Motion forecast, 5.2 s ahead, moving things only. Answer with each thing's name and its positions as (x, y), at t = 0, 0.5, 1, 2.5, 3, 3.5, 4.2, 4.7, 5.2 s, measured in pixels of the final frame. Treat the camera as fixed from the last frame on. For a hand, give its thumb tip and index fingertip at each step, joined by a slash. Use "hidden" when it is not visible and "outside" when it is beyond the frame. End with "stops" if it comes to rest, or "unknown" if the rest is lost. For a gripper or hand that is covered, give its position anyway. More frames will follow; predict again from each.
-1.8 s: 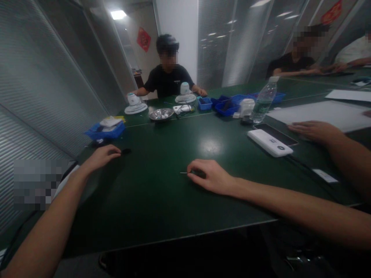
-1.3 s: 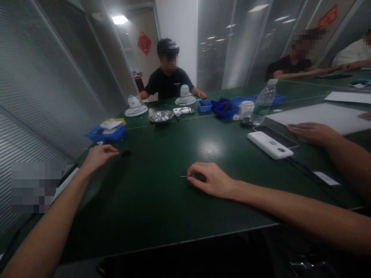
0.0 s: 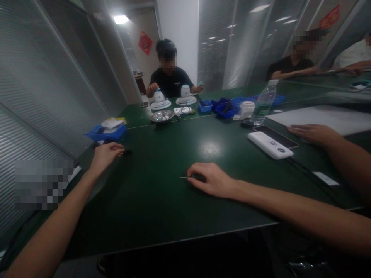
small black plastic shell: (127, 153) (127, 153) (127, 153) (126, 152) (165, 170) (170, 177) (173, 182) (174, 180) (170, 186)
tiny green circuit board: hidden hidden hidden hidden (170, 171) (175, 177) (177, 182) (180, 188) (181, 206)
left hand: (124, 150)/(123, 148) (127, 152)/(125, 151) (126, 153)/(124, 151) (127, 152)/(126, 153) (165, 173)/(166, 171) (176, 183)/(177, 179) (182, 190)/(181, 185) (182, 187)/(182, 183) (175, 193)/(179, 188)
right hand: (191, 181)/(189, 178) (191, 181)/(189, 178) (191, 181)/(189, 178) (191, 182)/(189, 179) (192, 179)/(190, 176) (191, 180)/(189, 175) (189, 187)/(184, 182) (188, 188)/(185, 184) (193, 177)/(190, 173)

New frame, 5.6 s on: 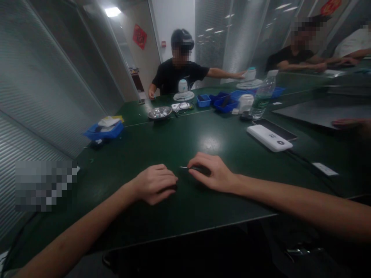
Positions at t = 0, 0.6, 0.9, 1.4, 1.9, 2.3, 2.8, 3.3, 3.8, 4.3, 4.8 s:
small black plastic shell: (169, 186) (133, 151) (135, 153) (135, 153) (135, 153) (135, 153) (135, 153) (135, 154) (172, 171) stops
left hand: (171, 193)/(179, 189) (133, 152)/(135, 148) (131, 151)/(132, 145) (132, 152)/(131, 151) (136, 153)/(136, 151) (137, 153)/(136, 152) (136, 152)/(134, 153) (136, 153)/(136, 152) (177, 171)/(177, 168) (178, 177)/(181, 168) (178, 176)/(182, 169)

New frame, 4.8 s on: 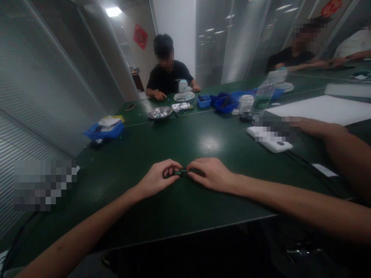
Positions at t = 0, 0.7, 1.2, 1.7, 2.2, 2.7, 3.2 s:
small black plastic shell: (172, 173) (127, 147) stops
left hand: (178, 176)/(182, 169) (128, 148)/(130, 145) (126, 150)/(128, 147) (126, 150)/(128, 147) (126, 148)/(124, 147) stops

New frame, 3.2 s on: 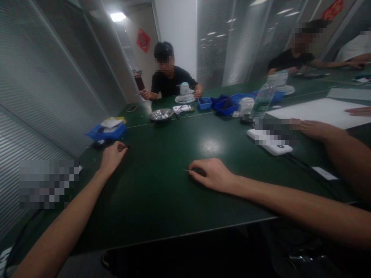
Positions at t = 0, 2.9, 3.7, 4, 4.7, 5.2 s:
small black plastic shell: (127, 148) (127, 148) (128, 143) (142, 149) (172, 165) (173, 167)
left hand: (127, 149)/(125, 147) (129, 135)/(118, 133) (133, 142)/(128, 142) (146, 150)/(147, 149) (179, 171)/(181, 168) (181, 173)/(181, 170)

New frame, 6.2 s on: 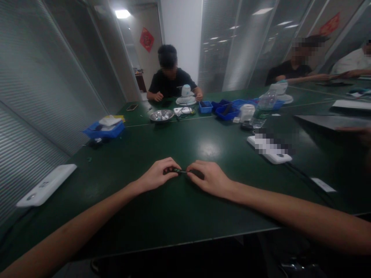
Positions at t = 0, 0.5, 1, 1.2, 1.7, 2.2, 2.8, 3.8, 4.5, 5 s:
small black plastic shell: (172, 170) (173, 172) (173, 172) (174, 172) (160, 163) (143, 148) (132, 148) stops
left hand: (178, 174)/(181, 172) (180, 176)/(182, 174) (180, 178)/(184, 174) (179, 179)/(184, 171) (165, 167)/(166, 163) (151, 152)/(150, 148) (181, 171)/(181, 170) (132, 147)/(130, 147) (131, 148)/(130, 148) (133, 150)/(132, 152)

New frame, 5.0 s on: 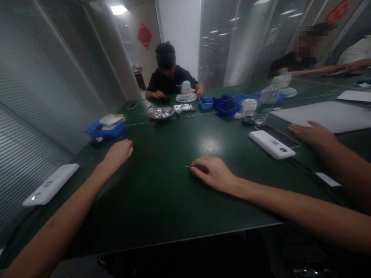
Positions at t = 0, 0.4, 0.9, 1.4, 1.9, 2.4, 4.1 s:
small black plastic shell: (134, 146) (133, 147) (174, 167) (175, 171) (177, 171) (176, 173) (121, 145)
tiny green circuit board: hidden hidden (178, 167) (180, 171) (182, 174) (181, 181) hidden
left hand: (134, 149)/(133, 150) (135, 147)/(132, 149) (181, 171)/(182, 164) (183, 176)/(184, 173) (185, 177)/(186, 173) (184, 183)/(189, 171) unknown

